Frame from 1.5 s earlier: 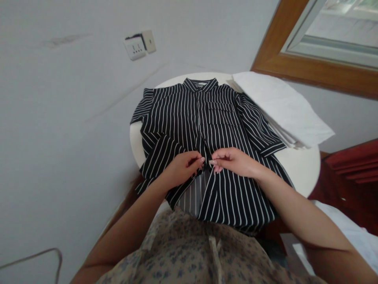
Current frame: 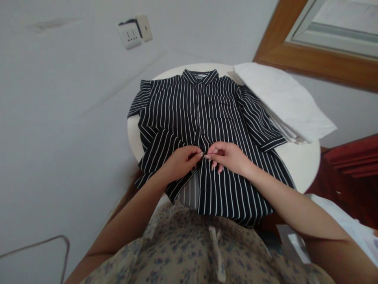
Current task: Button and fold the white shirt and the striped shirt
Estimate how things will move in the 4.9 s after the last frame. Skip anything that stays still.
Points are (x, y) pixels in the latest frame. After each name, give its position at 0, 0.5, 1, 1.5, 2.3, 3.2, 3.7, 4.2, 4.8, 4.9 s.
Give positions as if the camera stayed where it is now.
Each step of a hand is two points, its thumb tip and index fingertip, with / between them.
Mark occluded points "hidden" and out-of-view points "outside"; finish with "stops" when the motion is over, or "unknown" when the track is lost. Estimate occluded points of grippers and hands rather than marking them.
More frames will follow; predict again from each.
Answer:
black shirt with white stripes: (200, 132) (200, 132) (200, 133) (199, 133) (198, 134) (201, 118) (200, 117) (201, 118) stops
left hand: (202, 155)/(201, 161) (203, 153)/(200, 162) (203, 154)/(200, 163) (200, 154)/(196, 162) (189, 159)/(196, 150) (192, 131)/(195, 124) (192, 147)/(190, 145) (195, 149)/(190, 148) (196, 149)/(187, 151) (198, 146)/(188, 150)
right hand: (204, 157)/(207, 157) (206, 159)/(210, 162) (205, 161)/(208, 162) (203, 155)/(207, 161) (214, 151)/(211, 145) (215, 133)/(213, 121) (201, 151)/(206, 155) (200, 157)/(203, 155) (211, 156)/(212, 158) (213, 157)/(211, 158)

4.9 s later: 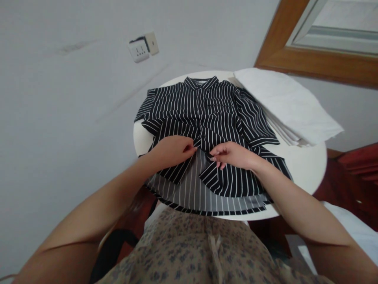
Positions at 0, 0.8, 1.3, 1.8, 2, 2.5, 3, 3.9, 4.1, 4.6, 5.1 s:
left hand: (196, 149)/(187, 153) (208, 155)/(206, 162) (207, 156)/(206, 161) (207, 156)/(206, 161) (208, 156)/(207, 162) (206, 155)/(206, 161) (204, 156)/(204, 161) (205, 155)/(205, 161) (204, 152)/(202, 163) (206, 152)/(203, 163) (203, 152)/(202, 160)
right hand: (211, 160)/(210, 160) (218, 155)/(214, 155) (215, 157)/(210, 158) (214, 159)/(210, 158) (214, 159)/(208, 157) (213, 154)/(208, 155) (204, 154)/(211, 161) (205, 156)/(211, 161) (206, 158)/(212, 161) (205, 159)/(210, 162) (203, 155)/(208, 161)

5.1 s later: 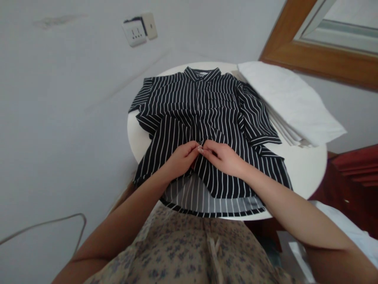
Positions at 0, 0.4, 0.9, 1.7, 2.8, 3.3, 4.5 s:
black shirt with white stripes: (200, 115) (196, 118) (194, 124) (192, 130) (190, 140) (196, 135) (197, 141)
left hand: (202, 149)/(200, 157) (200, 147)/(199, 155) (192, 160)/(196, 157) (176, 179)/(187, 175) (189, 181)/(180, 183) (175, 174)/(179, 152) (181, 138)/(180, 126)
right hand: (202, 152)/(207, 158) (203, 145)/(210, 155) (204, 158)/(206, 161) (211, 189)/(210, 191) (225, 203)/(223, 204) (231, 169)/(234, 145) (223, 128)/(231, 123)

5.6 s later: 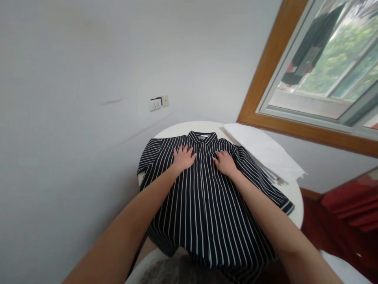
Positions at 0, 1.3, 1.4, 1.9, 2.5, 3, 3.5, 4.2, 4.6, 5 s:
black shirt with white stripes: (203, 189) (200, 184) (199, 184) (201, 186) (201, 181) (201, 183) (199, 185) stops
left hand: (196, 153)/(192, 147) (197, 142)/(198, 139) (198, 141)/(198, 141) (200, 136)/(199, 139) (197, 139)/(195, 132) (194, 144)/(188, 139) (170, 141)/(172, 137) (145, 144)/(149, 149) (141, 139)/(141, 143) (179, 140)/(173, 142)
right hand: (214, 157)/(217, 151) (200, 146)/(200, 141) (200, 146)/(200, 141) (203, 144)/(202, 141) (210, 144)/(213, 141) (209, 146)/(212, 143) (202, 154)/(206, 149) (205, 155)/(206, 150) stops

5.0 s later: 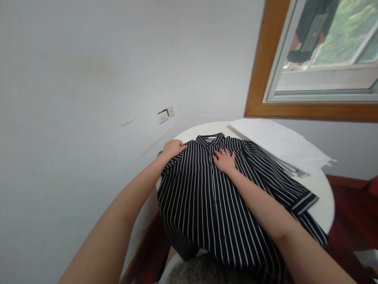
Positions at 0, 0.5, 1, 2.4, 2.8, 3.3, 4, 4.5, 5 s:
left hand: (187, 146)/(183, 149) (175, 147)/(174, 148) (165, 157)/(158, 166) (181, 144)/(178, 151) (178, 144)/(175, 148) (184, 149)/(182, 145) (199, 154)/(199, 146) (220, 162)/(216, 156) unknown
right hand: (214, 156)/(215, 151) (215, 156)/(216, 151) (216, 156)/(216, 152) (216, 163)/(217, 162) (218, 156)/(221, 157) (204, 163)/(205, 156) (219, 155)/(220, 147) (242, 146)/(242, 145) (257, 149)/(258, 150)

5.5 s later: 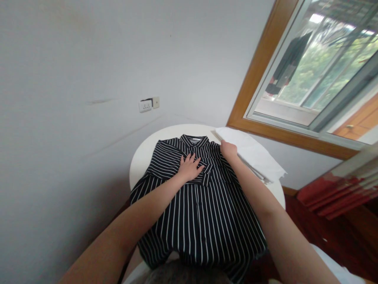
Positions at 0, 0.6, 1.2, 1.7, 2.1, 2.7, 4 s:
right hand: (221, 145)/(223, 145) (227, 147)/(228, 149) (229, 143)/(228, 144) (222, 152)/(225, 155) unknown

